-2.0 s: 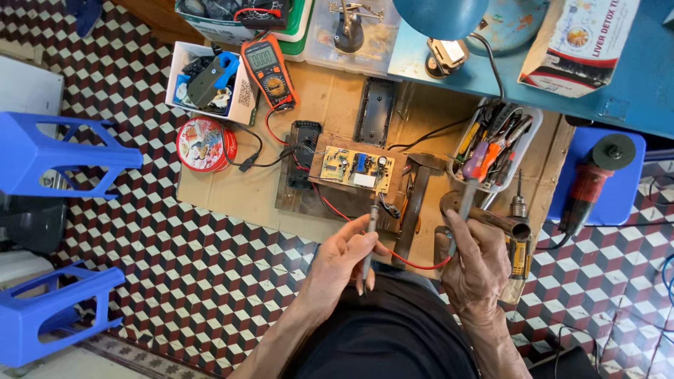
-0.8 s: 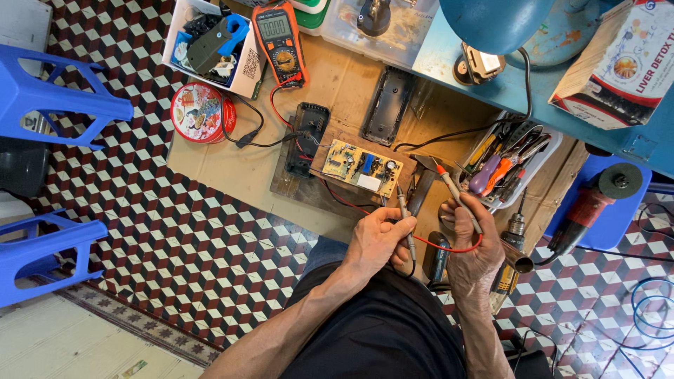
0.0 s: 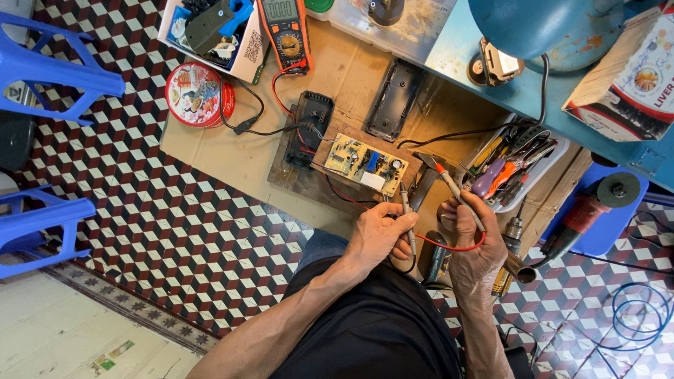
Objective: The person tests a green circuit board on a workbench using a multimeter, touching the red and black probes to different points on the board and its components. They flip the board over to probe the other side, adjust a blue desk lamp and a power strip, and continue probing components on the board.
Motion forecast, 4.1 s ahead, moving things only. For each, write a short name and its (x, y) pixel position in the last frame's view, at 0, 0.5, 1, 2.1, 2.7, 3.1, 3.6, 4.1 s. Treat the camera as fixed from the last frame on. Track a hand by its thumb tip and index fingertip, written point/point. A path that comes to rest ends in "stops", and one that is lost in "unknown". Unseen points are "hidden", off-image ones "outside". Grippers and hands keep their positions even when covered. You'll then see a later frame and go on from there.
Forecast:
red multimeter probe: (456, 192) (450, 188) (446, 188) (451, 188) (445, 183) (443, 180) stops
right hand: (464, 210)/(465, 195) (461, 205)/(460, 190) (459, 206)/(456, 191) (478, 201)/(464, 190) (473, 190)/(460, 183) (470, 186)/(458, 180) stops

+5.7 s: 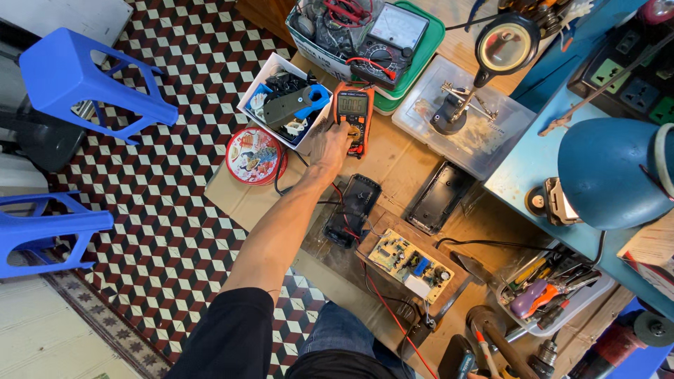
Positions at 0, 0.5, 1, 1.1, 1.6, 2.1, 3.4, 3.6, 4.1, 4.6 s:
red multimeter probe: hidden hidden (484, 357) (483, 359) (464, 362) (504, 362) (494, 334) (485, 325) stops
black multimeter probe: hidden hidden outside outside outside (442, 364) (443, 348) stops
left hand: (356, 138)/(350, 127) (358, 134)/(347, 132) (358, 134)/(348, 131) (358, 134)/(349, 131) outside/(427, 355) (450, 366)/(447, 372) (448, 344)/(448, 353) (449, 342)/(448, 350) (448, 340)/(448, 344) (449, 340)/(448, 345)

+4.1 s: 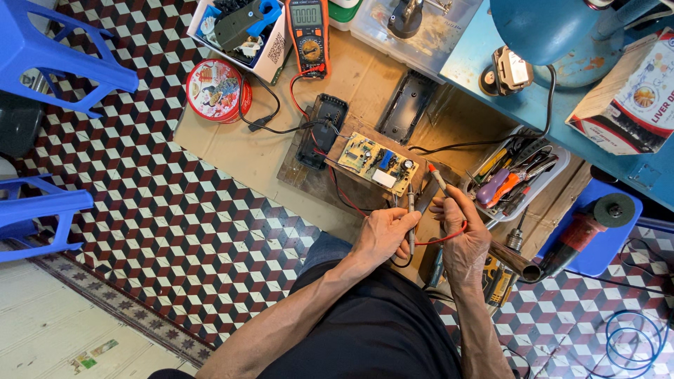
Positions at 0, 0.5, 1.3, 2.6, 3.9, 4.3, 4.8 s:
red multimeter probe: (444, 189) (445, 191) (443, 199) (447, 189) (446, 195) (445, 205) (453, 232)
black multimeter probe: (411, 220) (413, 220) (412, 220) (413, 217) (411, 220) (409, 229) (414, 255)
left hand: (416, 213)/(418, 223) (417, 214)/(419, 224) (416, 213)/(416, 224) (416, 210)/(416, 222) (414, 213)/(414, 228) (413, 220)/(413, 235) (420, 248)/(419, 261)
right hand: (450, 203)/(448, 186) (455, 205)/(450, 190) (458, 209)/(449, 197) (465, 203)/(454, 193) (464, 205)/(453, 197) (465, 216)/(454, 206) (451, 253)/(459, 234)

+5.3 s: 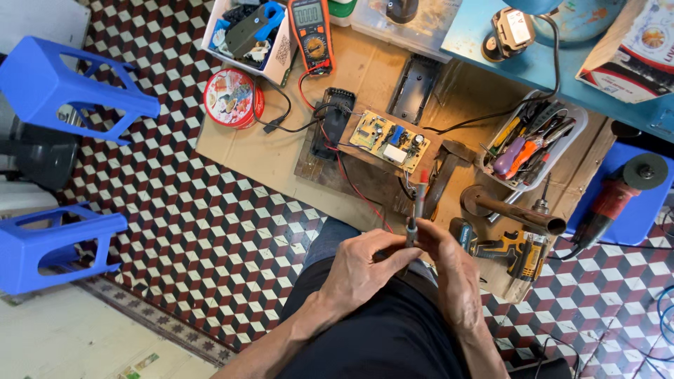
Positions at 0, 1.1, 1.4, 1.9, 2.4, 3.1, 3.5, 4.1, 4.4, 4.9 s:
red multimeter probe: (420, 199) (207, 152) (135, 143) (338, 266) (358, 257) (413, 281) (393, 301) (405, 276) (476, 275) (467, 215)
black multimeter probe: (411, 238) (444, 304) (457, 311) (373, 263) (366, 236) (390, 329) (387, 310) (387, 253) (270, 166) (349, 175)
left hand: (411, 254)/(410, 241) (192, 147)/(219, 140) (122, 141)/(154, 123) (340, 276)/(351, 284) (354, 271)/(368, 254) (401, 301)/(420, 280) (388, 293)/(404, 314) (378, 266)/(378, 279) (290, 171)/(304, 172) (350, 181)/(350, 178)
right hand: (442, 243)/(421, 223) (451, 295)/(442, 286) (462, 303)/(453, 296) (365, 260)/(374, 242) (395, 279)/(425, 261) (398, 318)/(390, 311) (387, 298)/(410, 281) (418, 283)/(405, 263) (488, 263)/(502, 245) (488, 217)/(494, 186)

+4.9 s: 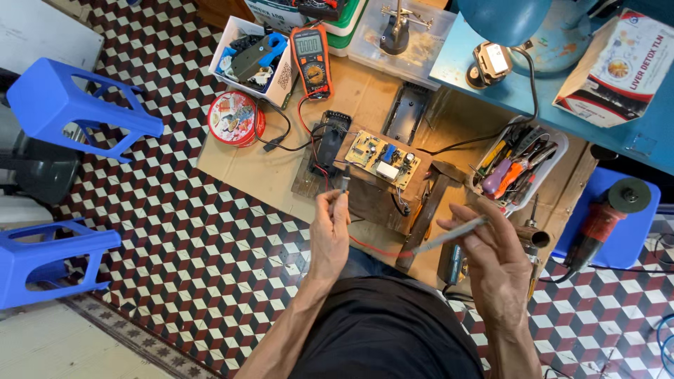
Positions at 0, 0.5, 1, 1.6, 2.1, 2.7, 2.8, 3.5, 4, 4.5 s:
red multimeter probe: (455, 232) (463, 246) (466, 234) (460, 203) (459, 227) (424, 226) (421, 226) (426, 233) (440, 228) (444, 226)
black multimeter probe: (343, 192) (370, 173) (364, 166) (368, 168) (306, 160) (320, 129) (325, 131) (320, 135) (316, 143) (317, 143)
green and yellow circuit board: (382, 160) (382, 160) (382, 160) (382, 160) (382, 160) (382, 160) (382, 160) (376, 170) stops
left hand: (344, 197)/(344, 195) (389, 179)/(369, 170) (387, 173)/(363, 169) (393, 174)/(371, 166) (321, 161)/(324, 161) (330, 129)/(328, 115) (335, 134)/(334, 120) (326, 140)/(327, 137) (320, 148)/(315, 151) (322, 157)/(321, 148)
right hand: (475, 233)/(480, 204) (453, 230)/(473, 209) (455, 211)/(459, 194) (449, 192)/(450, 184) (447, 207)/(447, 209) (402, 222)/(414, 207) (400, 220)/(414, 206) (416, 223)/(425, 219) (431, 216)/(443, 210) (431, 215)/(443, 205)

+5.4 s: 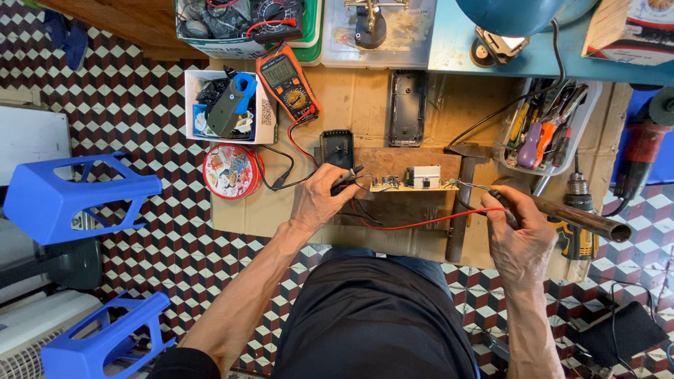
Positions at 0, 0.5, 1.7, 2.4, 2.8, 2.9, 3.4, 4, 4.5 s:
red multimeter probe: (503, 205) (512, 203) (511, 172) (482, 255) (479, 239) (482, 239) (490, 236) (488, 202) (489, 196)
black multimeter probe: (345, 178) (339, 185) (341, 161) (341, 165) (338, 162) (333, 160) (351, 216) (410, 220) (413, 217)
green and yellow circuit board: (413, 180) (409, 195) (412, 174) (409, 181) stops
left hand: (357, 187)/(349, 174) (347, 197)/(349, 197) (354, 171)/(347, 172) (355, 174)/(346, 176) (356, 171)/(347, 172) (348, 164)/(340, 168) (363, 213)/(364, 194) (419, 221)/(410, 208) (422, 216)/(413, 203)
right hand: (489, 199)/(497, 188) (492, 199)/(493, 188) (498, 170)/(506, 155) (479, 251)/(479, 237) (467, 233)/(475, 222) (469, 232)/(477, 221) (477, 234)/(484, 219) (486, 206)/(485, 192) (490, 196)/(483, 186)

